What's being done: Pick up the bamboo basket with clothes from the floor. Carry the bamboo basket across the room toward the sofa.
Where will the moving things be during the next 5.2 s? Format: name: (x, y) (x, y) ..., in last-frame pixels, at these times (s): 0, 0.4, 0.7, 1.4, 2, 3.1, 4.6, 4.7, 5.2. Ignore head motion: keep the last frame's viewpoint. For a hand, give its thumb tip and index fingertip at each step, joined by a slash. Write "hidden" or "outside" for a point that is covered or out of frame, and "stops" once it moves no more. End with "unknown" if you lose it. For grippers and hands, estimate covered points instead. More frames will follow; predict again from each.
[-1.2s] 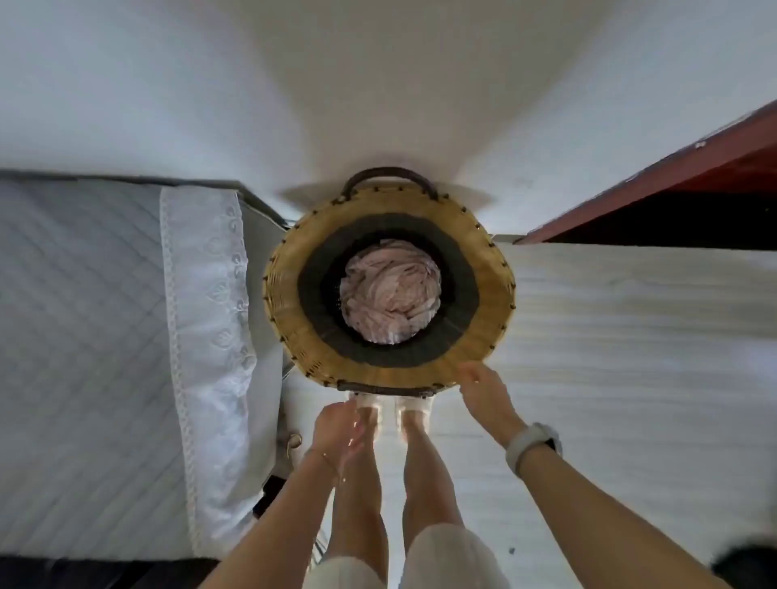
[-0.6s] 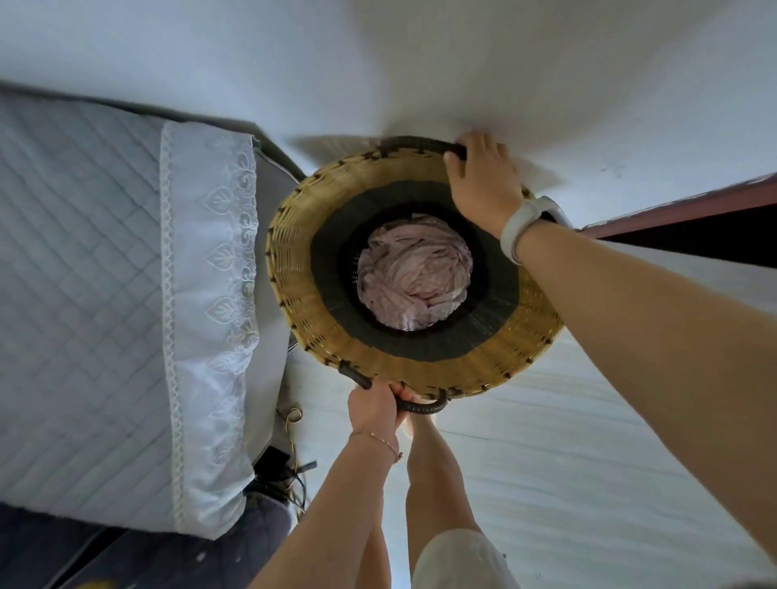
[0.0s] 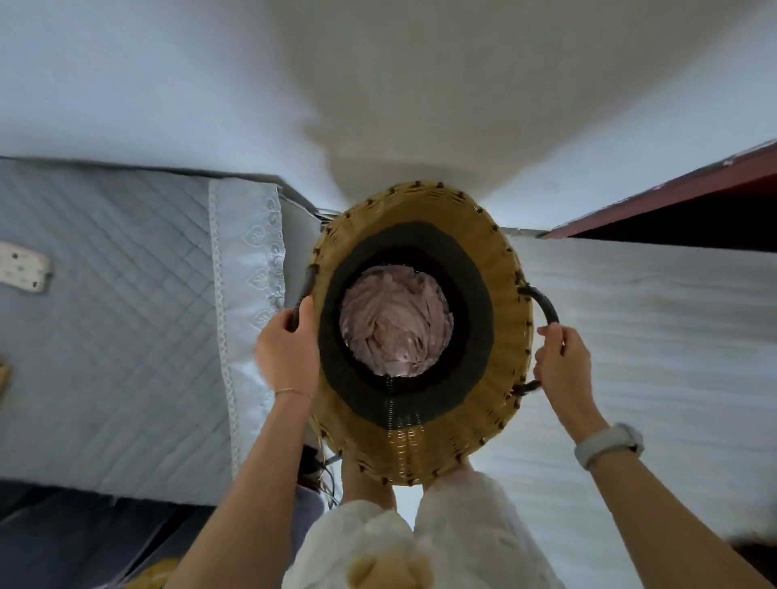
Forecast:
woven bamboo basket with pink clothes: (410, 330) (469, 385) (574, 509) outside outside outside outside outside outside
left hand: (302, 296)/(312, 324) (353, 294)/(343, 329) (505, 346)/(473, 372) outside outside outside outside outside outside
right hand: (550, 320)/(534, 325) (645, 484)/(608, 476) outside outside outside outside outside outside outside

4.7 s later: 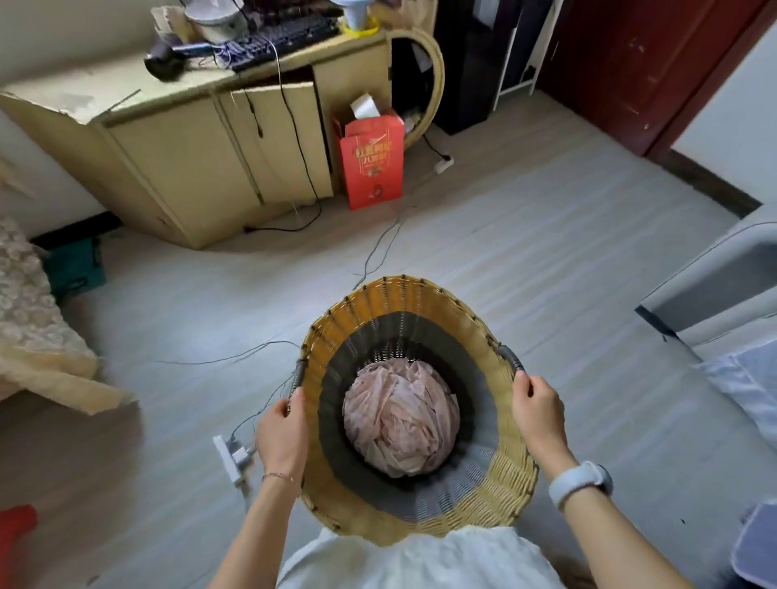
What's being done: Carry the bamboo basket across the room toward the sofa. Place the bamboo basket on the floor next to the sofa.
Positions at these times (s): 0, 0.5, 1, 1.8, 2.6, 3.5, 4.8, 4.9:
woven bamboo basket with pink clothes: (412, 412) (435, 225) (521, 130) (649, 56) (776, 40) outside (751, 127) (747, 132)
left hand: (296, 391)/(306, 421) (366, 188)/(367, 209) (473, 90)/(469, 104) (608, 27)/(597, 46) (740, 10)/(734, 22) (775, 41)/(770, 51) (742, 109)/(744, 97) (738, 113)/(738, 102)
right hand: (522, 371)/(514, 394) (535, 231)/(522, 251) (605, 145)/(591, 163) (721, 70)/(704, 72) outside outside outside (775, 163)/outside

